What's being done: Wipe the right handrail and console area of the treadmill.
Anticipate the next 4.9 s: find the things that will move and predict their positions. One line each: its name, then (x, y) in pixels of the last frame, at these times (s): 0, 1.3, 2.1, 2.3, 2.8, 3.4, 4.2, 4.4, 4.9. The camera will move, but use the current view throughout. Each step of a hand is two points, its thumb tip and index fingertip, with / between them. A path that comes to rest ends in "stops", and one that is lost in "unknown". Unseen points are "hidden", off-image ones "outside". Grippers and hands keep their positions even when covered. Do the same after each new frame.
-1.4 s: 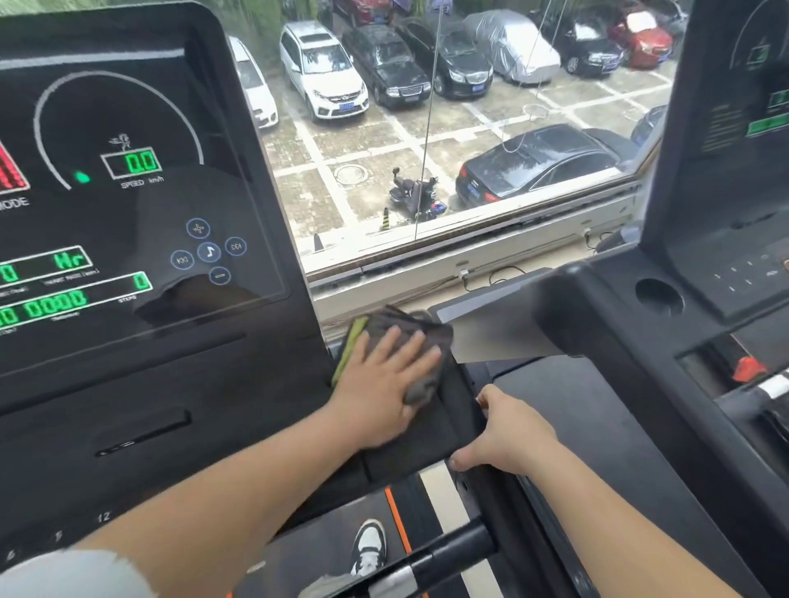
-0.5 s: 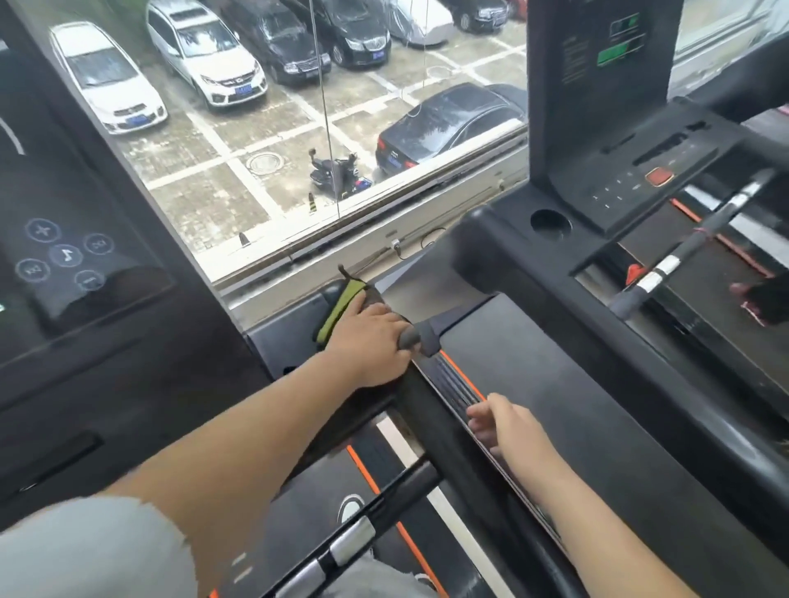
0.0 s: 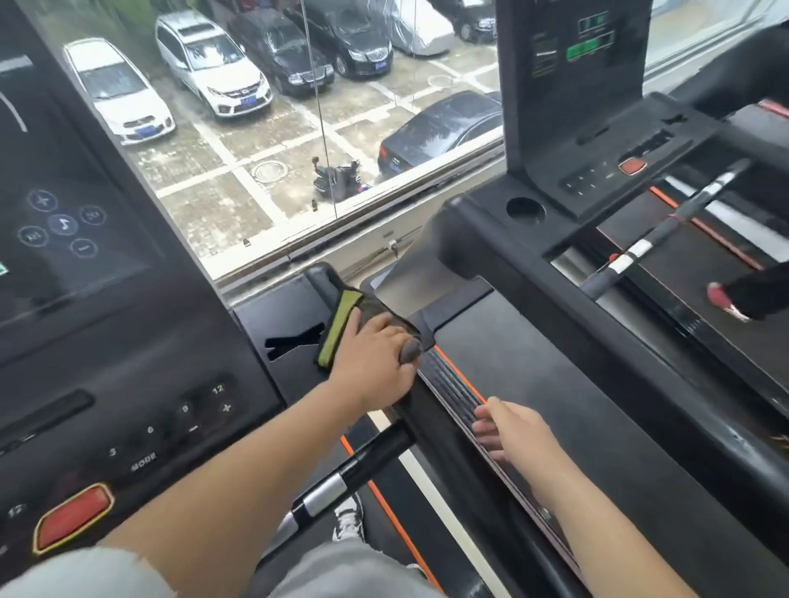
dark gray cloth with green trim: (367, 323) (402, 382) (348, 292) (387, 337) (423, 401) (374, 377) (434, 421) (473, 457) (525, 534)
left hand: (421, 357)/(419, 347) (359, 425)/(378, 404) (327, 363)/(340, 352) (367, 407)/(382, 406) (375, 459)/(387, 468) (337, 436)/(344, 447) (400, 529)/(416, 548) (420, 572)/(441, 584) outside
right hand: (491, 408)/(475, 421) (391, 425)/(429, 377) (344, 297)/(368, 297) (383, 350)/(406, 352) (435, 454)/(423, 409) (375, 428)/(368, 430) (439, 459)/(436, 416) (488, 476)/(473, 457) (531, 561)/(533, 537)

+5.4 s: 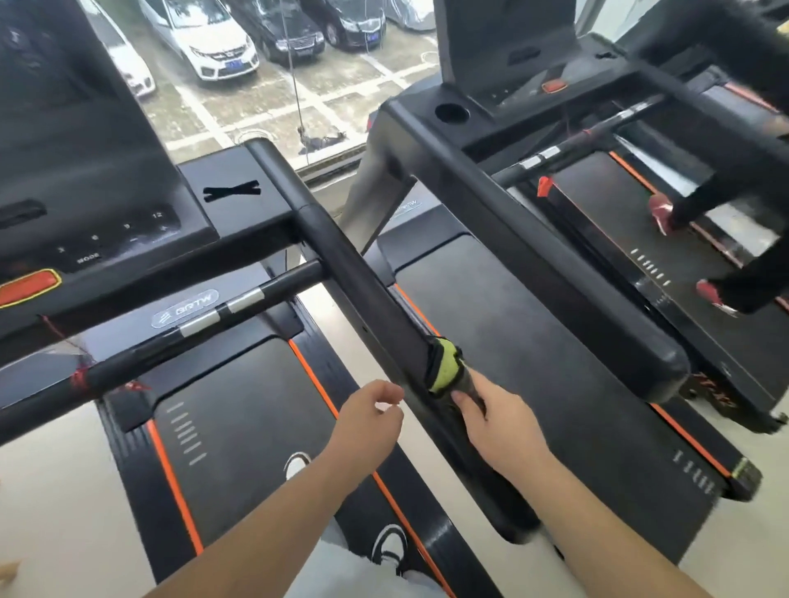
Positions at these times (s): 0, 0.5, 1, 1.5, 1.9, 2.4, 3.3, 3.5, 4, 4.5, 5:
dark gray cloth with green trim: (449, 371) (388, 307) (378, 291) (486, 435) (411, 336) (455, 404) (339, 300) (330, 293) (375, 343) (477, 422) (507, 457)
left hand: (390, 411)/(407, 397) (335, 408)/(350, 389) (323, 384)/(334, 366) (412, 441)/(428, 433) (359, 421)/(375, 409) (371, 424)/(383, 408) (375, 298)/(337, 300) (356, 286)/(327, 297) (393, 358)/(380, 348) (504, 467)/(498, 428) (527, 519)/(543, 479)
right hand: (458, 393)/(455, 366) (380, 340)/(402, 300) (383, 314)/(389, 277) (492, 503)/(492, 442) (407, 371)/(426, 336) (470, 476)/(449, 419) (413, 309)/(414, 327) (431, 314)/(431, 336) (497, 400)/(500, 427) (535, 441)/(538, 477) (575, 462)/(560, 480)

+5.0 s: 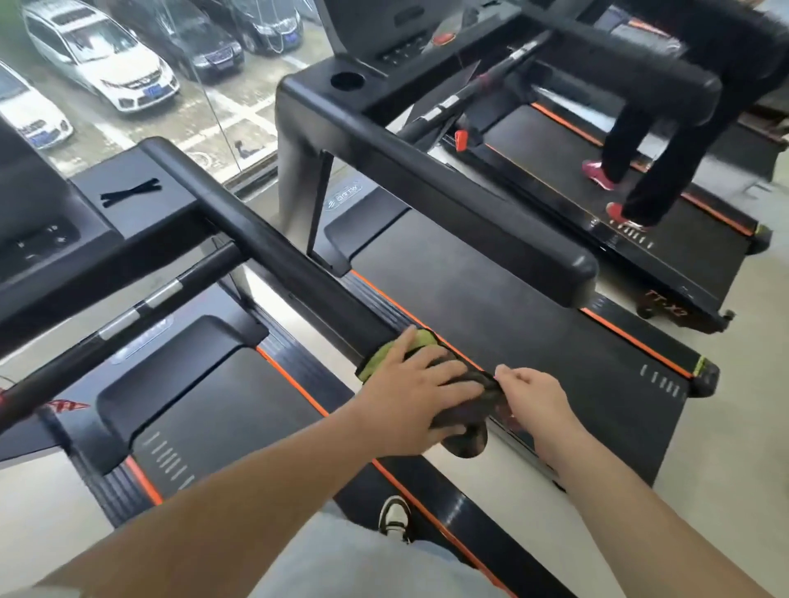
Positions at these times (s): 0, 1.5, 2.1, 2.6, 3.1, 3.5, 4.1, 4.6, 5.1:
dark gray cloth with green trim: (434, 376) (274, 223) (246, 214) (294, 249) (401, 330) (420, 348) (464, 392) (315, 336) (303, 297)
left hand: (458, 424)/(471, 388) (281, 225)/(292, 219) (260, 231)/(260, 212) (305, 272)/(307, 252) (416, 342)/(400, 328) (462, 367)/(435, 356) (491, 457)/(485, 428) (311, 328)/(303, 322) (308, 293)/(288, 304)
right hand: (502, 369)/(494, 390) (322, 210)/(316, 234) (278, 218)/(283, 220) (343, 249)/(345, 273) (437, 292)/(444, 325) (465, 331)/(475, 365) (505, 360)/(503, 391) (412, 314)/(426, 340) (337, 259)/(345, 278)

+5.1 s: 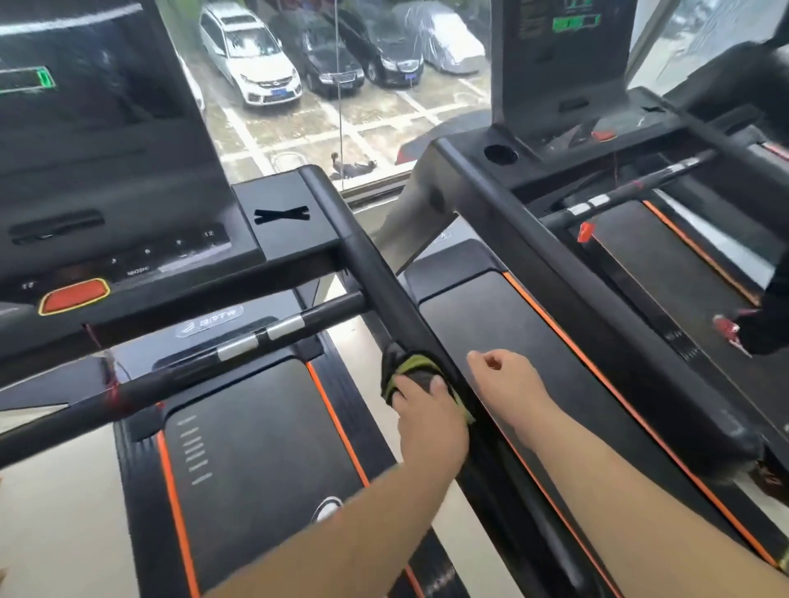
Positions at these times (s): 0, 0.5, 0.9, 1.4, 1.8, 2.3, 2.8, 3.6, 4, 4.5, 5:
dark gray cloth with green trim: (419, 376) (409, 367) (443, 378) (536, 458) (586, 536) outside (504, 514) outside outside outside (732, 447)
left hand: (429, 377)/(398, 375) (420, 370)/(392, 369) (462, 407)/(444, 364) (556, 486)/(535, 471) (610, 574)/(591, 554) outside (505, 513)/(486, 512) outside outside outside (751, 428)/(720, 441)
right hand: (473, 352)/(471, 373) (459, 331)/(466, 374) (520, 377)/(523, 413) (616, 496)/(605, 522) (642, 544)/(631, 573) (640, 569)/outside (618, 545)/outside outside outside outside outside

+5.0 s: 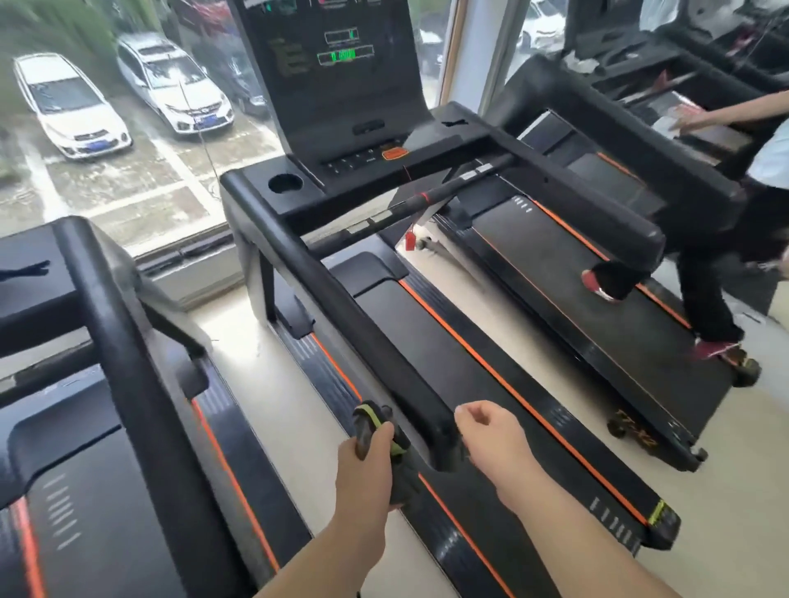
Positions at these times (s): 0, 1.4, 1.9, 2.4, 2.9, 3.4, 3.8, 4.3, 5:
dark gray cloth with green trim: (382, 444) (411, 381) (375, 325) (372, 326) (376, 338) (408, 382) (411, 383) (420, 398) (383, 353)
left hand: (392, 425)/(385, 439) (467, 389)/(437, 381) (414, 334)/(382, 322) (397, 330)/(357, 322) (391, 332)/(352, 337) (418, 374)/(386, 394) (433, 380)/(401, 398) (436, 393)/(410, 416) (393, 346)/(362, 360)
right hand: (462, 406)/(456, 413) (409, 316)/(405, 324) (359, 285)/(339, 287) (367, 303)/(335, 321) (358, 308)/(347, 318) (374, 311)/(345, 319) (371, 316)/(338, 327) (368, 316)/(347, 322) (368, 319)/(340, 323)

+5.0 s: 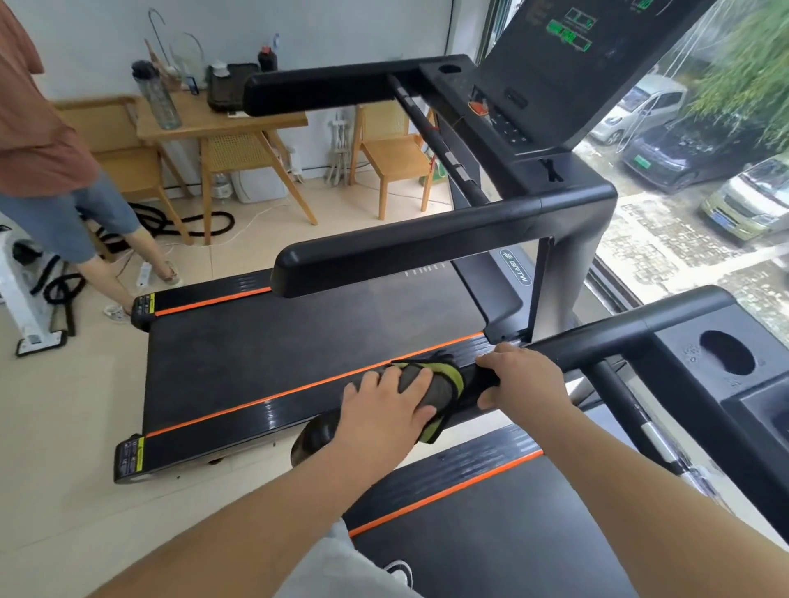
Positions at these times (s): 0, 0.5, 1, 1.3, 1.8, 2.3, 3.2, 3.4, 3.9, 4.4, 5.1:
dark gray cloth with green trim: (425, 392) (466, 389) (537, 358) (554, 355) (601, 341) (601, 342) (569, 350) (513, 376) (464, 393) (471, 393) (443, 418)
left hand: (430, 404)/(423, 368) (462, 409)/(469, 360) (542, 363)/(532, 320) (548, 390)/(572, 346) (597, 368)/(617, 331) (590, 373)/(615, 336) (563, 365)/(572, 328) (489, 417)/(521, 378) (425, 459)/(471, 416) (418, 375)/(448, 365) (417, 366)/(432, 347)
right hand: (479, 397)/(478, 364) (500, 389)/(483, 353) (606, 393)/(635, 398) (608, 391)/(625, 391) (611, 387)/(623, 388) (608, 390)/(617, 388) (609, 390)/(622, 389) (602, 390)/(620, 394) (542, 403)/(535, 395) (450, 366)/(493, 417) (441, 389)/(462, 436)

